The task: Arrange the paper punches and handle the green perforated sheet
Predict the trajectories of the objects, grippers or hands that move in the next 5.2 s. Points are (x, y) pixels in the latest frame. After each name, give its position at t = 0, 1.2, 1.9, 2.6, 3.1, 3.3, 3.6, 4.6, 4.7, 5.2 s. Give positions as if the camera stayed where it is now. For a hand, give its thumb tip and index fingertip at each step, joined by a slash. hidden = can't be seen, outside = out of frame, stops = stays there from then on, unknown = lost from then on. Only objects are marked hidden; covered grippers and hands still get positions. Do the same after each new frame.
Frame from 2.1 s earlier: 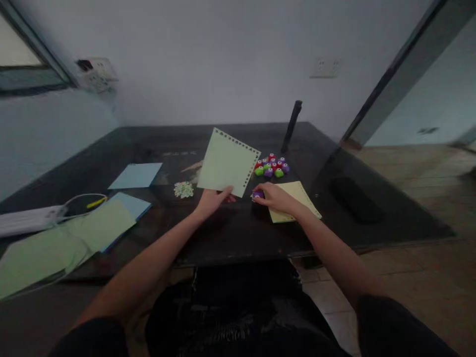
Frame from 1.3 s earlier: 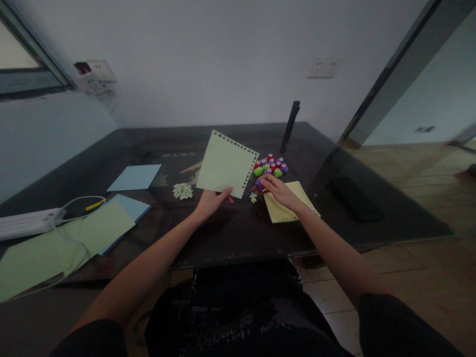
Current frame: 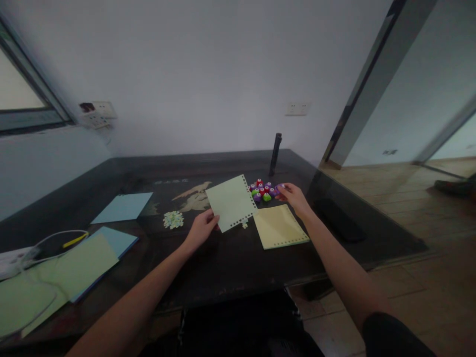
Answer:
green perforated sheet: (231, 202) (274, 227) (280, 227) (278, 226) stops
purple paper punch: (280, 189) (251, 177) (253, 183) stops
left hand: (221, 217)/(222, 216) (272, 232)/(264, 221) (267, 236)/(268, 224) (276, 250)/(279, 238) (274, 248)/(277, 236) stops
right hand: (277, 187)/(278, 188) (249, 181)/(249, 177) (256, 177)/(256, 178) (276, 208)/(276, 205) (276, 208)/(278, 208) (280, 206)/(280, 206) (280, 207)/(282, 208) (279, 206)/(278, 205) stops

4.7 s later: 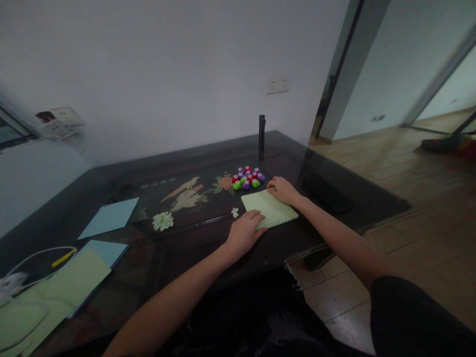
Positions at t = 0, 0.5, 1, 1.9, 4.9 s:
left hand: (265, 229)/(265, 219) (265, 229)/(266, 220) (265, 229)/(266, 218) (186, 202)/(185, 213) unknown
right hand: (269, 189)/(268, 190) (271, 187)/(269, 187) (270, 187)/(269, 188) (278, 180)/(283, 188) (276, 181)/(281, 188)

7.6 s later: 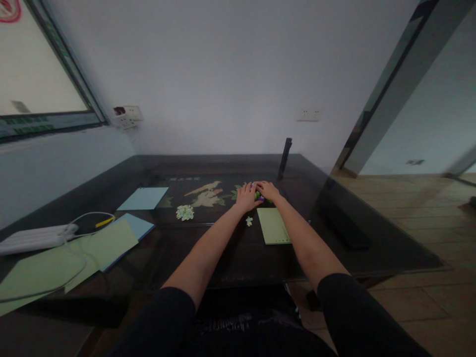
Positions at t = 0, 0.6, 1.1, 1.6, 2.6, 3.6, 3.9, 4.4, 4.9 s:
green perforated sheet: (277, 225) (277, 225) (277, 225) (277, 225) (277, 225) (283, 221) (282, 218) (283, 217) (248, 220)
bunch of colorful paper punches: (258, 194) (238, 198) (234, 197) stops
left hand: (262, 202)/(256, 184) (244, 206)/(240, 183) (238, 206)/(233, 183) (235, 208)/(234, 185) (233, 210)/(234, 190) (285, 264)/(290, 241) (286, 264)/(289, 241) (258, 216)/(251, 195) (231, 223)/(219, 204)

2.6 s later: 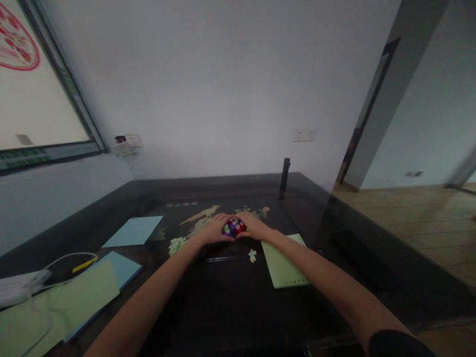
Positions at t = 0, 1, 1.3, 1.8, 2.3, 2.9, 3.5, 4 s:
green perforated sheet: (286, 264) (294, 259) (292, 258) (296, 261) (251, 272) (251, 270) (252, 272) (252, 279)
left hand: (234, 241)/(234, 217) (302, 320)/(303, 283) (303, 319)/(303, 282) (263, 254)/(253, 227) (232, 266)/(217, 241) (232, 268)/(237, 249) (231, 271)/(237, 254) (235, 277)/(229, 258)
right hand: (236, 238)/(233, 217) (286, 239)/(291, 237) (294, 238)/(294, 235) (302, 254)/(297, 251) (270, 271)/(275, 250) (278, 270)/(274, 257) (278, 271)/(274, 259) (271, 275)/(273, 260)

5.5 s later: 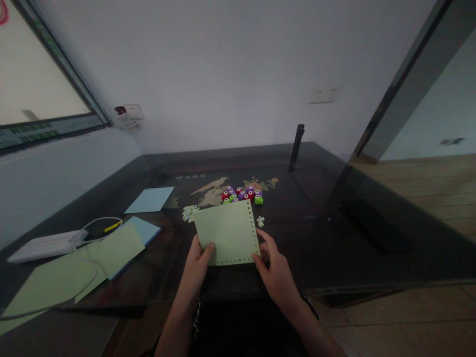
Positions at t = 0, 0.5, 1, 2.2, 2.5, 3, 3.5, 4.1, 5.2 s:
left hand: (213, 241)/(211, 232) (215, 239)/(215, 219) (216, 234)/(217, 220) (217, 236)/(215, 223) (217, 237)/(214, 223) (217, 237)/(216, 224) (218, 236)/(217, 223) (214, 241)/(214, 223) (245, 246)/(251, 231)
right hand: (258, 254)/(256, 231) (254, 245)/(250, 226) (254, 242)/(252, 228) (256, 243)/(252, 232) (255, 244)/(251, 232) (256, 244)/(251, 233) (256, 244)/(251, 234) (255, 245)/(249, 234) (252, 250)/(252, 224)

